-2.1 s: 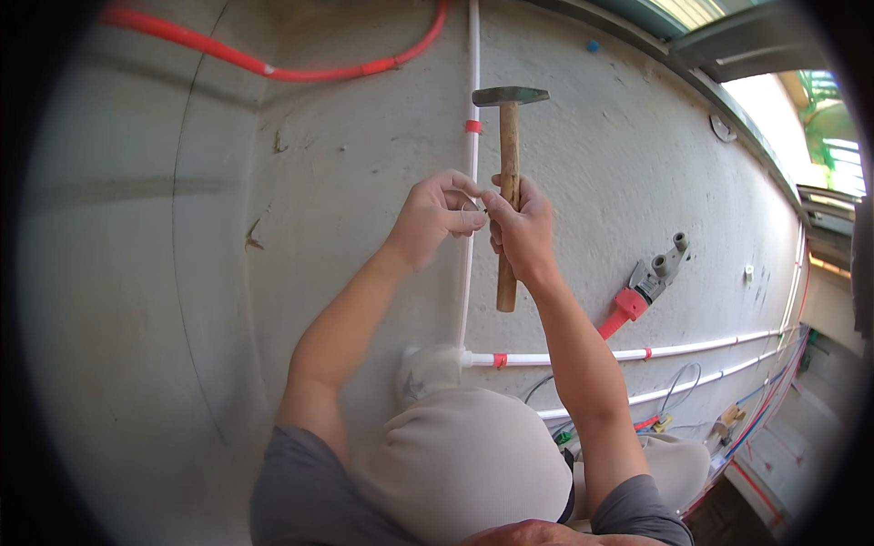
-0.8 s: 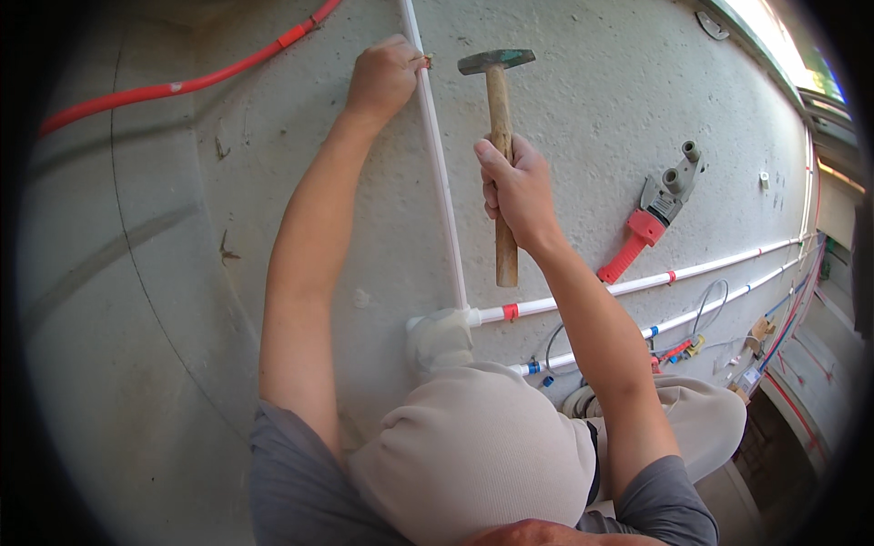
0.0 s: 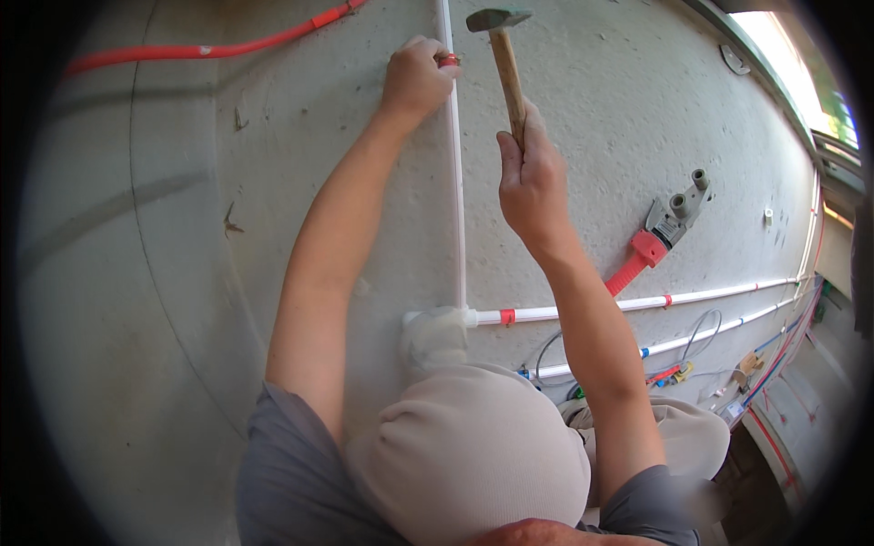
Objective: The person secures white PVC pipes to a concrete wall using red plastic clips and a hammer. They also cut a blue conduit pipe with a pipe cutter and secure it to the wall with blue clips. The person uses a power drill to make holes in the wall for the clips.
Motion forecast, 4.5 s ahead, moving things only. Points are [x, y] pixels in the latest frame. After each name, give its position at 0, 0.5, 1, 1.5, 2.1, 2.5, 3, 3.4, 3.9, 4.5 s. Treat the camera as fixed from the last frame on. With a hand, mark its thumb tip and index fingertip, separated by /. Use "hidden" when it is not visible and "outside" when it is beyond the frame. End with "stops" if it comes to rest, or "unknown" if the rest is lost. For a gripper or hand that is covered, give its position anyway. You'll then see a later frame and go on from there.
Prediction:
wooden-handled hammer: [513, 96] [499, 105] [499, 88] [506, 96] [526, 88] [523, 89] [503, 98] [500, 97] [571, 121] [699, 390]
left hand: [452, 65]/[445, 56] [455, 69]/[446, 57] [453, 73]/[445, 56] [454, 71]/[452, 53] [453, 65]/[451, 61] [451, 66]/[448, 65] [452, 70]/[451, 67] [452, 72]/[453, 71] [444, 46]/[426, 19] [387, 286]/[384, 244]
right hand: [499, 139]/[515, 105] [495, 130]/[510, 97] [500, 124]/[512, 91] [501, 126]/[511, 95] [513, 135]/[529, 95] [509, 128]/[525, 93] [501, 132]/[514, 99] [502, 131]/[516, 100] [573, 162]/[579, 133] [692, 407]/[694, 400]

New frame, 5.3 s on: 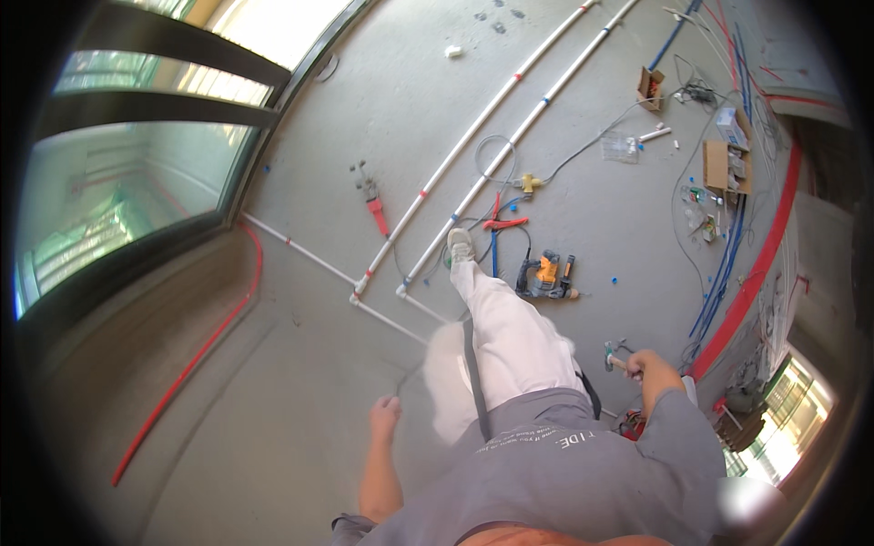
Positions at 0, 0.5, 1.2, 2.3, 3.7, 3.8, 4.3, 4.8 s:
wooden-handled hammer: [619, 362] [635, 263] [651, 176] [636, 131] [585, 192] stops
left hand: [395, 400]/[394, 397] [431, 421]/[425, 418] [611, 408]/[617, 413] [708, 332]/[713, 335] [708, 329]/[710, 327] [700, 336]/[702, 333] [689, 346]/[690, 343] [704, 329]/[706, 328]
right hand: [631, 374]/[627, 378] [645, 286]/[648, 290] [686, 216]/[687, 219] [689, 173]/[694, 170] [698, 190]/[690, 183] [700, 200]/[691, 191] [726, 204]/[719, 202] [712, 169]/[704, 165]

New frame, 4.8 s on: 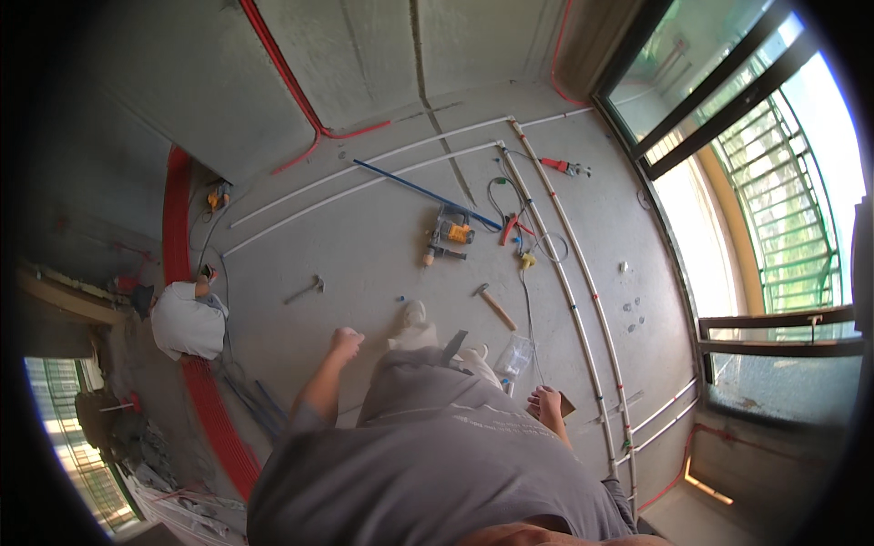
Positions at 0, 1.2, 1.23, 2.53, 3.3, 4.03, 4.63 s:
left hand: [362, 336]/[358, 341] [369, 312]/[364, 314] [369, 311]/[364, 313] [416, 331]/[402, 331] [401, 325]/[388, 318] [441, 282]/[431, 278] [485, 309]/[481, 299]
right hand: [537, 387]/[536, 386] [511, 409]/[508, 407] [509, 410]/[506, 408] [475, 460]/[474, 459] [484, 449]/[479, 450] [414, 450]/[413, 453] [452, 452]/[449, 449]

